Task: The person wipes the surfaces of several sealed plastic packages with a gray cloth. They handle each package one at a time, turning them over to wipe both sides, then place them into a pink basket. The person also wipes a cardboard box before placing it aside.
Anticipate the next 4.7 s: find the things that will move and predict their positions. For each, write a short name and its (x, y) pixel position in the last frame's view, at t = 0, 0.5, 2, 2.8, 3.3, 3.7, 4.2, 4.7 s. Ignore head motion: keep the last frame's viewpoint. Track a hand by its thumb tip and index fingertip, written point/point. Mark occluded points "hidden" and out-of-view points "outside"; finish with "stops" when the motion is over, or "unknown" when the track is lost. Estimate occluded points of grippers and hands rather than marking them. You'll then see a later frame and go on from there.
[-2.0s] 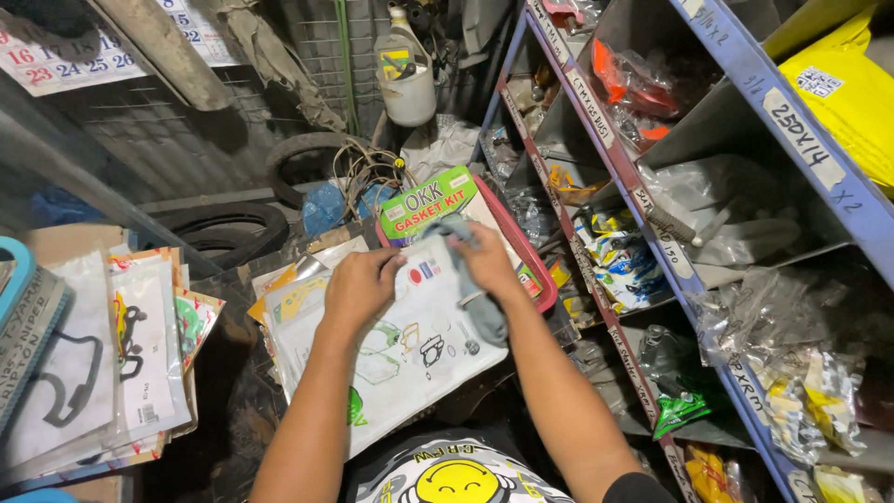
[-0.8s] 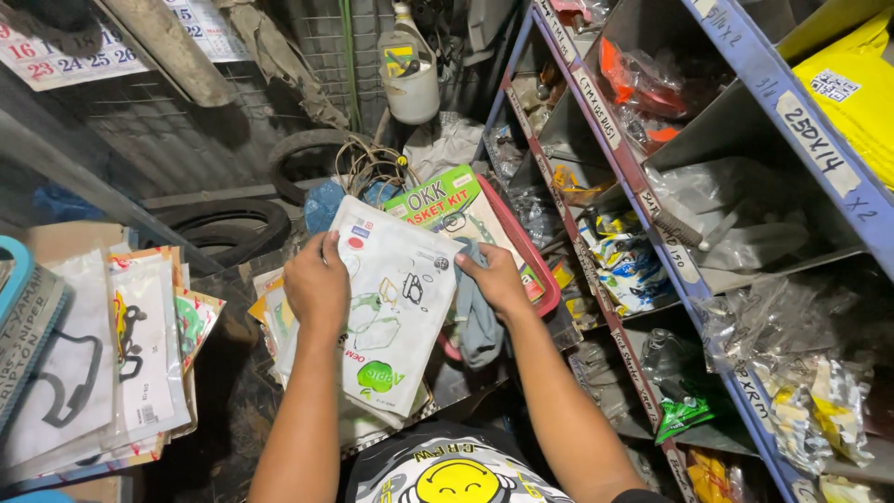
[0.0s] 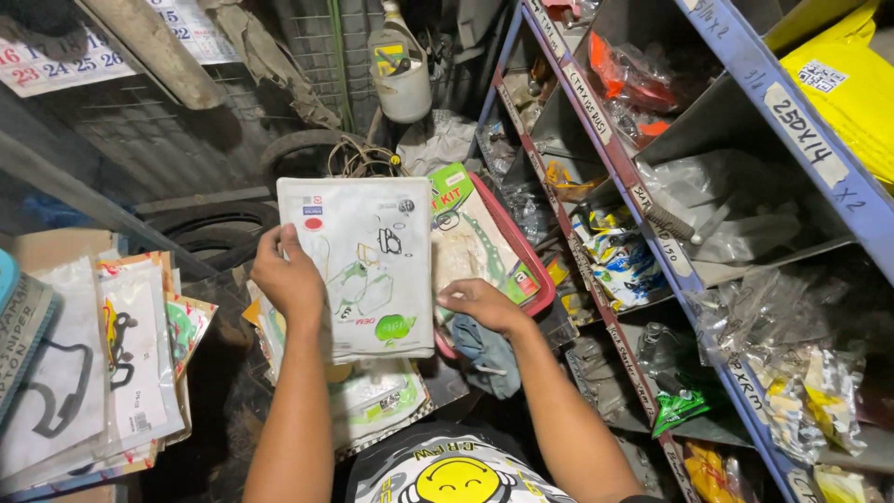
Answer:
gray cloth: (483, 351) (479, 342) (508, 323) (440, 332) (393, 356) (388, 358) (390, 353) (394, 349)
white gasket package with green and black gaskets: (358, 268) (364, 224) (449, 247) (451, 255) stops
clear package with yellow and green gaskets: (339, 374) (339, 374) (339, 374) (339, 374) (245, 356) (238, 360) (237, 360) (217, 365)
left hand: (289, 229)/(287, 229) (302, 263)/(305, 261) (418, 289)/(418, 296) (362, 305)/(368, 302) (283, 344)/(258, 342) (279, 351)/(265, 347) (280, 346)/(267, 342) (274, 325)/(276, 323)
right hand: (442, 302)/(439, 299) (484, 276)/(465, 278) (511, 270)/(516, 259) (418, 279)/(415, 271) (358, 315)/(371, 293) (352, 318)/(364, 295) (368, 307)/(367, 289) (370, 297)/(374, 288)

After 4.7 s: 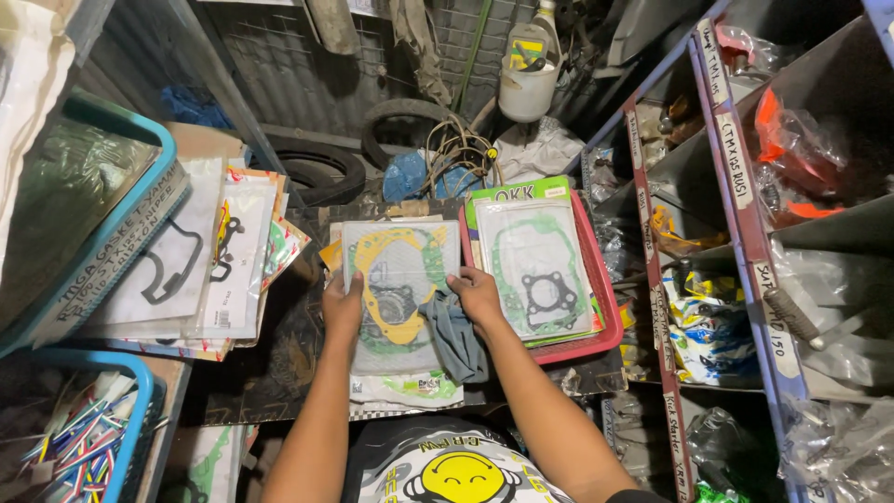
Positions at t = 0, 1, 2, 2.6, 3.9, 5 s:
gray cloth: (454, 335) (557, 292) (509, 246) (582, 239) (535, 265) (547, 275)
clear package with yellow and green gaskets: (401, 293) (486, 248) (554, 276) (544, 292) (550, 257) (542, 220)
left hand: (360, 273)/(360, 271) (462, 252)/(460, 242) (521, 268)/(526, 262) (522, 291)/(527, 293) (497, 247)/(507, 278) (475, 235)/(496, 233)
right hand: (449, 278)/(453, 271) (594, 260)/(598, 249) (517, 274)/(522, 244) (570, 251)/(615, 216) (529, 286)/(534, 264) (521, 308)/(513, 252)

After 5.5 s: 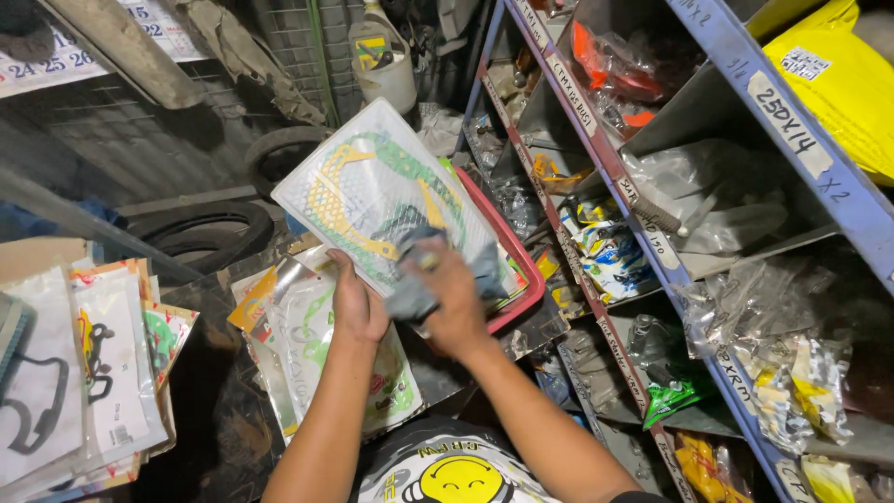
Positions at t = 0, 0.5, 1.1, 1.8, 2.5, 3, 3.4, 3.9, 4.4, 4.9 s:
gray cloth: (426, 271) (450, 253) (451, 280) (456, 285) (499, 253) (477, 269) (495, 251) (498, 251) (490, 258) (464, 273)
clear package with yellow and green gaskets: (386, 204) (363, 200) (381, 183) (374, 185) (385, 192) (384, 197) (415, 218) (426, 229) (421, 222) (375, 207)
left hand: (328, 245)/(364, 225) (306, 243)/(347, 219) (413, 262)/(404, 254) (396, 258)/(376, 239) (391, 268)/(379, 246) (377, 269)/(369, 248) (390, 286)/(387, 264) (384, 290)/(384, 273) (393, 290)/(393, 270) (362, 265)/(356, 243)
right hand: (421, 288)/(395, 262) (453, 274)/(458, 227) (433, 278)/(480, 247) (484, 264)/(502, 248) (488, 252)/(502, 237) (482, 263)/(487, 247) (489, 251)/(499, 239) (496, 260)/(506, 250) (490, 267)/(506, 254) (464, 280)/(481, 264)

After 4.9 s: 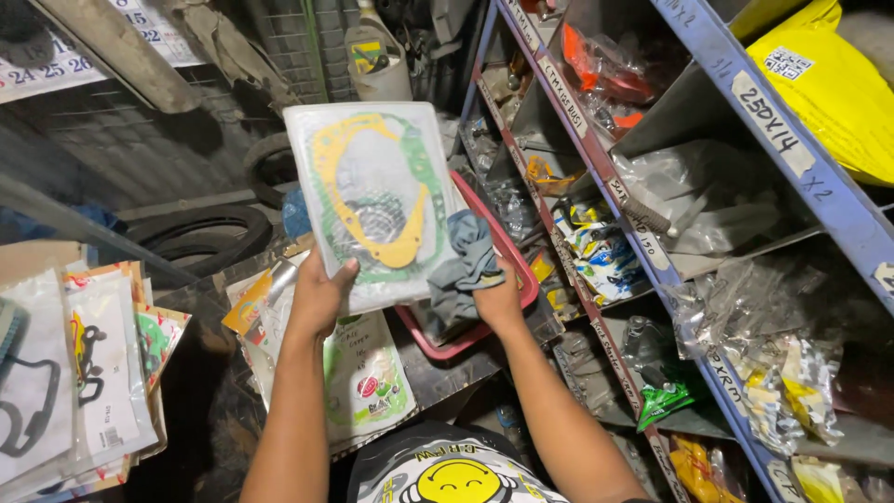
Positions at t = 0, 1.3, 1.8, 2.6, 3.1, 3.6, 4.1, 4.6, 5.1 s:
gray cloth: (462, 271) (499, 248) (425, 256) (450, 254) (463, 255) (440, 256) (432, 255) (480, 242) (468, 249)
clear package with yellow and green gaskets: (373, 204) (415, 296) (416, 332) (392, 314) (385, 312) (396, 322) (397, 323) (387, 305) (369, 277)
left hand: (359, 261)/(354, 239) (374, 266)/(374, 252) (409, 264)/(414, 259) (396, 251)/(399, 256) (336, 242)/(346, 247) (388, 251)/(396, 261) (403, 255)/(404, 253) (327, 241)/(340, 237) (294, 236)/(304, 243)
right hand: (463, 278)/(480, 262) (495, 251)/(500, 251) (429, 279)/(436, 268) (452, 274)/(469, 270) (465, 268)/(478, 269) (438, 273)/(453, 267) (437, 277)/(443, 264) (470, 260)/(480, 258) (448, 282)/(460, 265)

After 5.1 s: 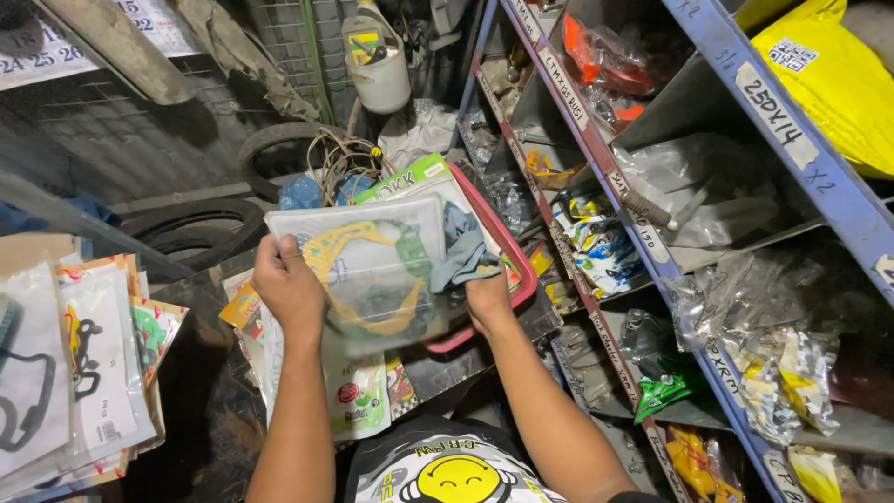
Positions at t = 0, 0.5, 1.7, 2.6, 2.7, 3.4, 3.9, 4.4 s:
gray cloth: (462, 247) (454, 244) (407, 253) (491, 230) (483, 229) (451, 267) (428, 266) (453, 253)
clear package with yellow and green gaskets: (363, 275) (399, 286) (409, 305) (392, 299) (415, 305) (389, 327) (403, 332) (401, 323)
left hand: (288, 235)/(298, 242) (317, 246)/(259, 215) (378, 259)/(366, 261) (314, 252)/(271, 233) (327, 258)/(282, 227) (373, 253)/(373, 245) (400, 278)/(398, 281) (373, 249)/(377, 249)
right hand: (442, 280)/(454, 263) (454, 264)/(465, 268) (440, 273)/(425, 248) (483, 252)/(484, 249) (476, 252)/(482, 253) (456, 288)/(466, 259) (428, 289)/(436, 254) (453, 273)/(465, 238)

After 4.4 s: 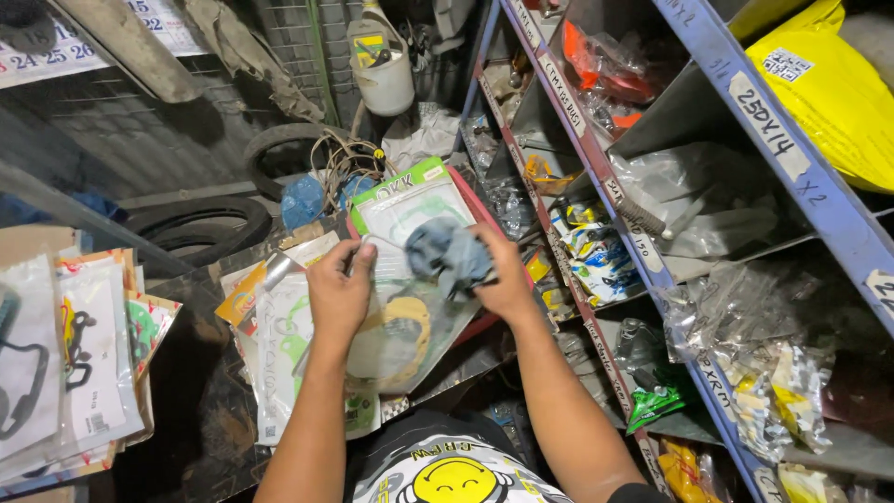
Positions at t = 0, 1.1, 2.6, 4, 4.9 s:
gray cloth: (448, 256) (476, 264) (397, 268) (419, 261) (439, 271)
clear package with yellow and green gaskets: (394, 324) (447, 316) (359, 322) (339, 292) (350, 274)
left hand: (368, 249)/(372, 250) (452, 264)/(445, 262) (355, 266)/(353, 265) (285, 242)/(282, 243) (292, 232)/(293, 242)
right hand: (447, 276)/(461, 241) (473, 283)/(485, 274) (398, 283)/(417, 274) (412, 275)/(436, 278) (429, 289)/(447, 279)

